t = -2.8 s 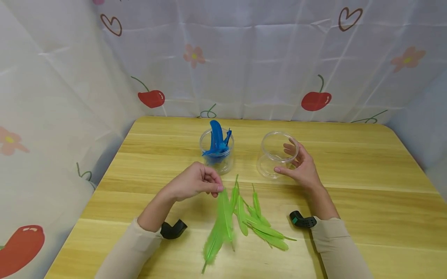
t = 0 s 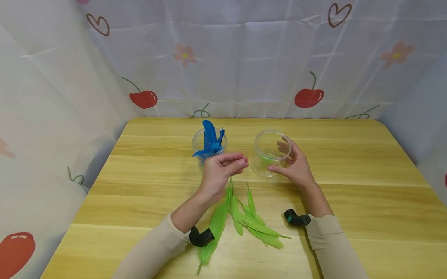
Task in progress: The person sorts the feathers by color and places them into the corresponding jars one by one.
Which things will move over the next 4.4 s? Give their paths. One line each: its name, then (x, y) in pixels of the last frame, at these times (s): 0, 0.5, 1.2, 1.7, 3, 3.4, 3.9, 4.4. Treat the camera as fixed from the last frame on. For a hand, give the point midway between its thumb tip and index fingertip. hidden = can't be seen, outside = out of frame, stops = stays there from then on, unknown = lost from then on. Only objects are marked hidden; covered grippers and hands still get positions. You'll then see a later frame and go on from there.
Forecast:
large green feather: (217, 229) (217, 229) (217, 229) (217, 229) (231, 222) (242, 208) (253, 194) (265, 176)
left hand: (246, 159) (245, 184) (232, 191) (225, 202) (230, 195) (232, 181) (233, 175) (235, 164)

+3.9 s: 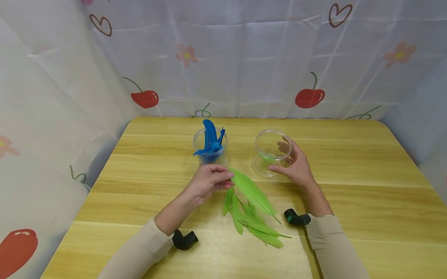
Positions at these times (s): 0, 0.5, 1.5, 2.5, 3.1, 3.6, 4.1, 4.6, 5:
large green feather: (253, 193) (264, 176) (258, 145) (266, 155) stops
left hand: (233, 175) (236, 163) (241, 146) (241, 157) (232, 169) (228, 187) (227, 194) (225, 208) (225, 215)

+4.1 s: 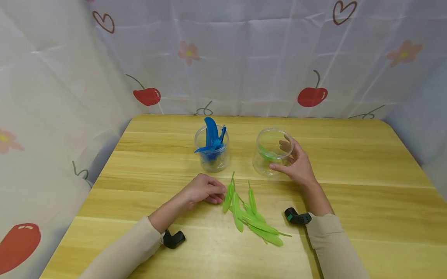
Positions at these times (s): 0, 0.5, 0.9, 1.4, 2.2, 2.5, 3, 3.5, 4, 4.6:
small green feather: (229, 196) (229, 196) (230, 193) (230, 193) (230, 189) (238, 187) (264, 173) (275, 159) (273, 157) hidden
left hand: (228, 192) (226, 206) (225, 213) (228, 210) (227, 205) (235, 203) (261, 191) (274, 172) (273, 162) (262, 174)

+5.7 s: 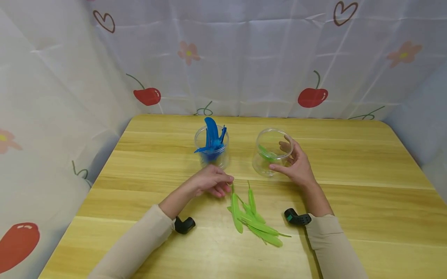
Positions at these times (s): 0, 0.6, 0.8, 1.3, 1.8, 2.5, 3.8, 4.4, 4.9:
slender green feather: (236, 213) (236, 213) (236, 213) (236, 212) (234, 212) (231, 214) (273, 173) (274, 146) (268, 153)
left hand: (234, 183) (234, 189) (235, 191) (237, 192) (236, 193) (237, 193) (254, 159) (256, 141) (254, 142)

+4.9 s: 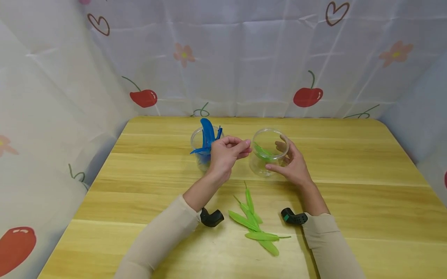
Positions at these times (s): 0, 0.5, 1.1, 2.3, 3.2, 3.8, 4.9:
slender green feather: (243, 221) (243, 221) (243, 221) (243, 221) (242, 224) (242, 211) (249, 173)
left hand: (249, 142) (251, 160) (241, 187) (235, 211) (233, 218) (228, 204) (234, 176)

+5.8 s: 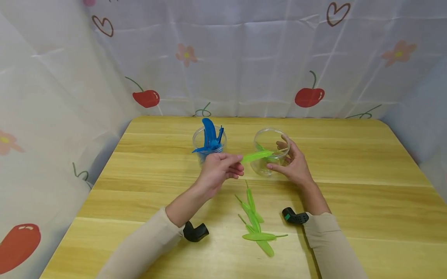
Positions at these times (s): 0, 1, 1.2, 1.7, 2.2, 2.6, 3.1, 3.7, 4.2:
left hand: (244, 160) (249, 148) (249, 146) (251, 148) (249, 150) (245, 164) (246, 181) (248, 189) (250, 196)

